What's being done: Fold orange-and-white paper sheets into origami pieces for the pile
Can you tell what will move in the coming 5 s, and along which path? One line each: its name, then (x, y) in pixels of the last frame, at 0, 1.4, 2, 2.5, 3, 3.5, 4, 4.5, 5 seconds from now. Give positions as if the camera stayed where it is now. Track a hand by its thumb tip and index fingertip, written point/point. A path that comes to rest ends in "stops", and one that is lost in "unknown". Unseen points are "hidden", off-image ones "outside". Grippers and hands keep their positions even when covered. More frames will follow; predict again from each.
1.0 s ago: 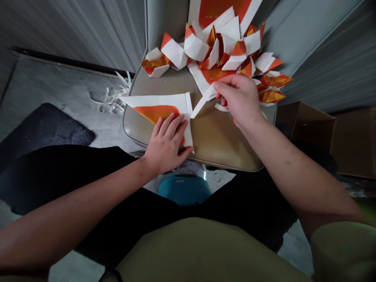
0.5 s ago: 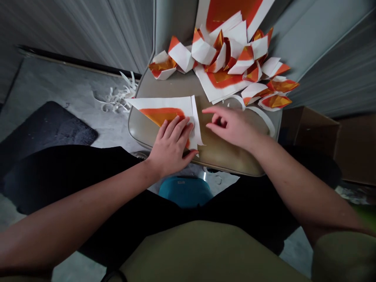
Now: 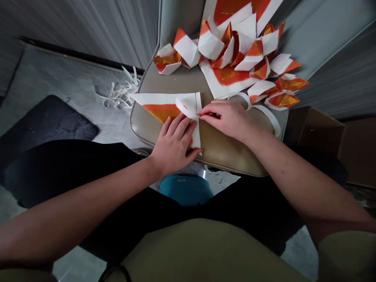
orange-and-white triangular folded paper sheet: (174, 110) (173, 111) (173, 111) (182, 127) (188, 123) stops
long white paper strip: (188, 111) (202, 72) (214, 64) (193, 89) stops
left hand: (198, 149)/(194, 121) (198, 149)/(197, 122) (199, 149)/(197, 122) (203, 164)/(204, 143) (200, 139)/(202, 119) (203, 139)/(203, 119) (202, 139)/(205, 125) (202, 139)/(206, 132) (202, 141)/(206, 131)
right hand: (201, 116)/(198, 117) (203, 70)/(204, 72) (222, 75)/(227, 61) (208, 134)/(198, 125) (217, 130)/(205, 125) (211, 143)/(204, 132) (209, 145)/(202, 135) (210, 148)/(202, 138) (211, 148)/(203, 143)

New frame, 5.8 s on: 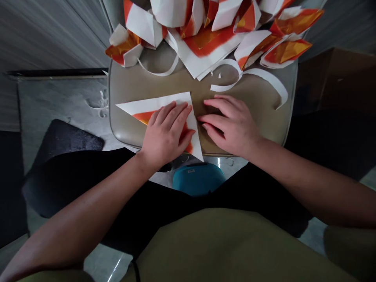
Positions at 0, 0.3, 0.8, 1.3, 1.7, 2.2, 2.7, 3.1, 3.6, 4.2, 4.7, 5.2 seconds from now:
orange-and-white triangular folded paper sheet: (170, 117) (169, 118) (172, 122) (172, 123) (171, 123) (186, 127) stops
left hand: (192, 130)/(193, 107) (193, 129)/(193, 109) (190, 131)/(191, 113) (190, 131)/(191, 113) (190, 131)/(189, 113) stops
right hand: (206, 124)/(196, 121) (203, 123)/(196, 118) (198, 118)/(196, 119) (199, 118)/(199, 120) (208, 108)/(205, 110) (204, 119)/(201, 116) (203, 115)/(197, 114) (202, 114)/(199, 117) (203, 114)/(201, 117) (203, 114)/(200, 117) (204, 114)/(201, 118) (206, 116)/(203, 118)

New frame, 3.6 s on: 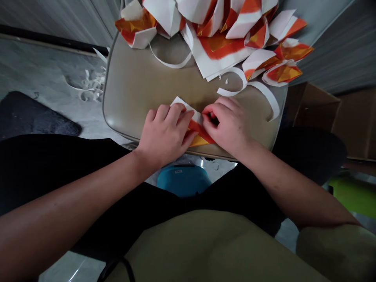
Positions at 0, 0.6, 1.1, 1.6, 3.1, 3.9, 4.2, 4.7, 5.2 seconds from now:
orange-and-white triangular folded paper sheet: (188, 125) (188, 125) (188, 125) (188, 126) (191, 126) (190, 126) (191, 126) (190, 127) (166, 111)
tiny white paper scrap: hidden hidden hidden hidden (213, 117) (223, 106) (223, 104) (224, 102) (224, 99)
left hand: (192, 131)/(193, 113) (191, 131)/(192, 113) (191, 131)/(192, 113) (192, 130)/(192, 113) (190, 132)/(191, 113) (190, 133)/(191, 113) (189, 133)/(191, 113) (191, 132)/(192, 114) (177, 121)/(190, 115)
right hand: (206, 114)/(203, 118) (206, 115)/(203, 117) (207, 115)/(204, 118) (209, 117)/(206, 119) (220, 115)/(215, 116) (227, 102)/(225, 102) (219, 111)/(213, 107) (206, 124)/(198, 113) (217, 121)/(211, 118)

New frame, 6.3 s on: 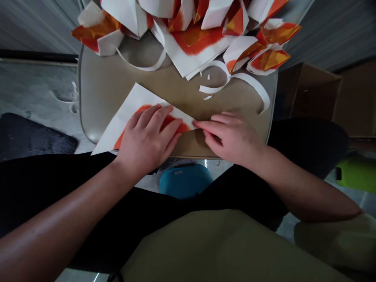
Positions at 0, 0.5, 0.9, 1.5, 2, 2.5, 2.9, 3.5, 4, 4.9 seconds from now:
orange-and-white triangular folded paper sheet: (147, 117) (145, 118) (145, 116) (141, 106) (140, 107) (139, 107) (139, 108) (139, 107) (173, 134) (153, 112)
left hand: (176, 135)/(180, 122) (176, 135)/(180, 124) (176, 136)/(185, 118) (184, 145)/(192, 132) (185, 146)/(197, 135) (187, 145)/(198, 133) (188, 147)/(195, 134) (188, 148)/(193, 137) (192, 167)/(204, 165) (149, 128)/(141, 144)
right hand: (205, 131)/(192, 123) (214, 144)/(207, 136) (211, 141)/(206, 127) (211, 141)/(201, 130) (208, 142)/(198, 135) (206, 136)/(198, 132) (205, 136)/(198, 132) (204, 137)/(196, 132) (201, 136)/(186, 133) (180, 120)/(183, 123)

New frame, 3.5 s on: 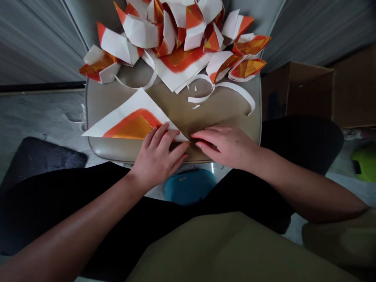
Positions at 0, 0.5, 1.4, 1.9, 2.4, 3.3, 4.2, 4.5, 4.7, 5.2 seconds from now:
orange-and-white triangular folded paper sheet: (136, 121) (168, 142) (149, 125) (152, 124) (153, 119) (157, 118) (164, 132) stops
left hand: (184, 153)/(187, 143) (189, 171)/(199, 168) (146, 139)/(140, 154) (144, 129)/(122, 104) (159, 140)/(158, 124) (152, 137)/(145, 115) (157, 150)/(155, 129) (157, 149)/(155, 130) (157, 149)/(155, 131) (154, 135)/(157, 130)
right hand: (198, 142)/(191, 138) (194, 141)/(180, 140) (174, 129)/(177, 131) (173, 122)/(170, 116) (170, 120)/(167, 113) (177, 120)/(173, 114) (183, 133)/(178, 127) stops

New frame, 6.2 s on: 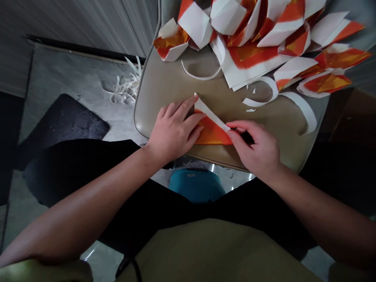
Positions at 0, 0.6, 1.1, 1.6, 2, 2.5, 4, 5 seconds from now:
left hand: (198, 126)/(203, 117) (198, 127)/(205, 112) (199, 127)/(208, 116) (202, 134)/(205, 116) (201, 136)/(204, 115) (203, 135)/(204, 114) (203, 134)/(205, 115) (204, 132)/(204, 113)
right hand: (229, 132)/(225, 126) (229, 132)/(224, 126) (229, 131)/(222, 127) (229, 130)/(221, 128) (228, 130)/(221, 128) (236, 141)/(232, 125) (234, 166)/(241, 145) (218, 139)/(214, 126)

